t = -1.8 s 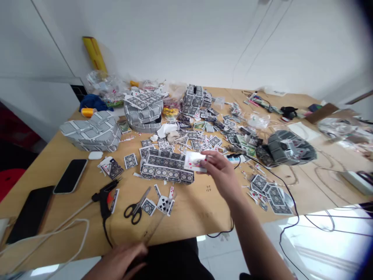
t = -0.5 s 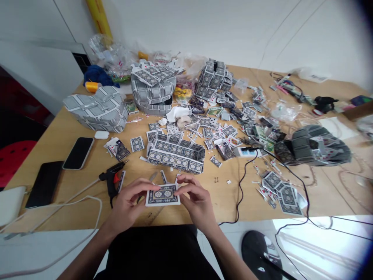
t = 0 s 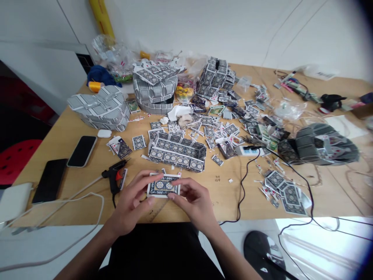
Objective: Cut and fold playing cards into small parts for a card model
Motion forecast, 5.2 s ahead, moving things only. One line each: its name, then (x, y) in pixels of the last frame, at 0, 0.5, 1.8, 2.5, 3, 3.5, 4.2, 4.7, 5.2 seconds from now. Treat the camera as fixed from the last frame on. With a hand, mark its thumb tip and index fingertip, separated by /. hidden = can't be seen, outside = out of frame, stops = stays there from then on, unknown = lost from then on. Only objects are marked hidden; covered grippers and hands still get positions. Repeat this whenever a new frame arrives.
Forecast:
left hand: (154, 195)/(163, 177) (160, 193)/(163, 184) (162, 185)/(164, 184) (162, 188)/(162, 187) (160, 186)/(160, 185) (159, 182)/(162, 189) (158, 185)/(161, 187) (159, 188)/(161, 188) (160, 189)/(161, 184)
right hand: (170, 194)/(171, 186) (166, 194)/(169, 183) (176, 187)/(170, 182) (173, 191)/(169, 190) (170, 188)/(170, 185) (172, 185)/(170, 183) (173, 187)/(167, 184) stops

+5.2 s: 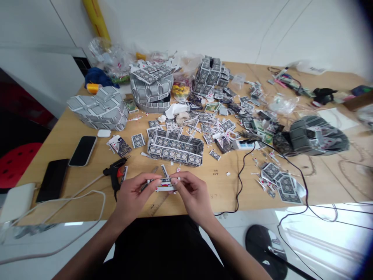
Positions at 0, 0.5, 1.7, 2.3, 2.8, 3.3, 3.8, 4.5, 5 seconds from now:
jack of diamonds playing card: (164, 184) (163, 187) (165, 190) (164, 192) (162, 193) (161, 194) (162, 191) (159, 201) (159, 222)
left hand: (159, 181)/(161, 177) (160, 183)/(162, 183) (163, 183)/(163, 187) (159, 184)/(159, 190) (156, 185)/(152, 195) (155, 187)/(150, 194) (154, 186)/(150, 193) (150, 192)/(149, 198) (157, 205)/(154, 212)
right hand: (172, 180)/(169, 178) (166, 184)/(165, 184) (165, 183)/(166, 189) (168, 185)/(166, 190) (166, 186)/(166, 193) (164, 188)/(169, 194) (166, 190)/(170, 193) (162, 191)/(158, 201) (159, 216)/(147, 222)

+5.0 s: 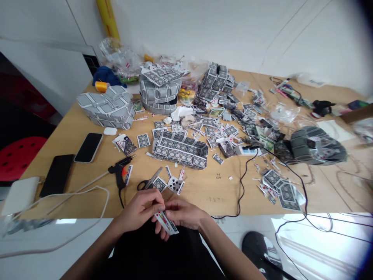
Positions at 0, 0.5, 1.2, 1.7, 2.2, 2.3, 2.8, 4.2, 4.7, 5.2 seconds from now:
jack of diamonds playing card: (166, 222) (164, 225) (183, 193) (185, 195) (174, 197) (173, 198) (170, 196) (165, 193) stops
left hand: (164, 205)/(160, 212) (162, 207)/(159, 212) (144, 189)/(145, 186) (159, 190)/(160, 187) (167, 196)/(165, 196) (166, 195)/(166, 196) (162, 192)/(166, 191) (161, 192)/(163, 194) stops
right hand: (166, 216)/(153, 222) (158, 219)/(153, 221) (178, 188)/(177, 192) (183, 188)/(177, 189) (176, 199)/(176, 193) (175, 198)/(174, 192) (173, 191)/(172, 191) (164, 191)/(164, 196) stops

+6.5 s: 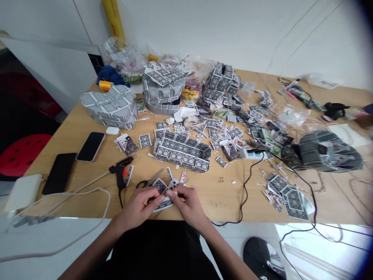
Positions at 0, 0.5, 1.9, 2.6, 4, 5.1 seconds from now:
jack of diamonds playing card: (164, 201) (165, 203) (186, 192) (182, 198) (182, 201) hidden
left hand: (162, 196)/(155, 206) (163, 197)/(147, 211) (112, 162)/(102, 155) (142, 186)/(143, 181) (148, 190)/(147, 190) (149, 190)/(149, 187)
right hand: (167, 191)/(171, 203) (169, 191)/(169, 199) (182, 192)/(183, 185) (183, 196)/(185, 185) (182, 197)/(185, 190) unknown

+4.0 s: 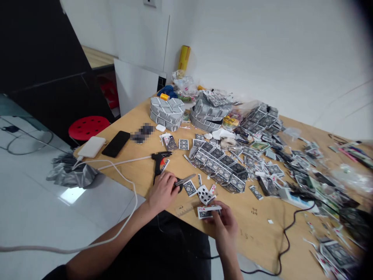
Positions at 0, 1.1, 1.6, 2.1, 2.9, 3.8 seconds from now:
jack of diamonds playing card: (209, 212) hidden hidden (211, 194) (208, 180) (212, 186)
black-handled scissors: (181, 182) (181, 182) (181, 182) (184, 179) (188, 185) (196, 193)
left hand: (177, 186)/(178, 185) (178, 186)/(180, 183) (177, 189)/(179, 191) (176, 185)/(180, 182) (191, 191)/(188, 190) (194, 192)/(197, 206)

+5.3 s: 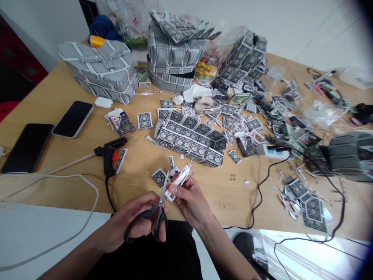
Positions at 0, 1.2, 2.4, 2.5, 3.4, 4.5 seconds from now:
jack of diamonds playing card: (180, 180) (191, 175) (182, 170) stops
black-handled scissors: (159, 207) (150, 205) (151, 207) stops
left hand: (149, 224)/(163, 218) (151, 220)/(150, 208) (156, 213)/(148, 215) (155, 213)/(150, 213) (156, 217)/(149, 218) (155, 218)/(148, 219)
right hand: (169, 187)/(173, 186) (183, 170)/(183, 178) (171, 177)/(175, 189) (170, 179)/(174, 190) (173, 181)/(178, 195) (172, 185)/(178, 195)

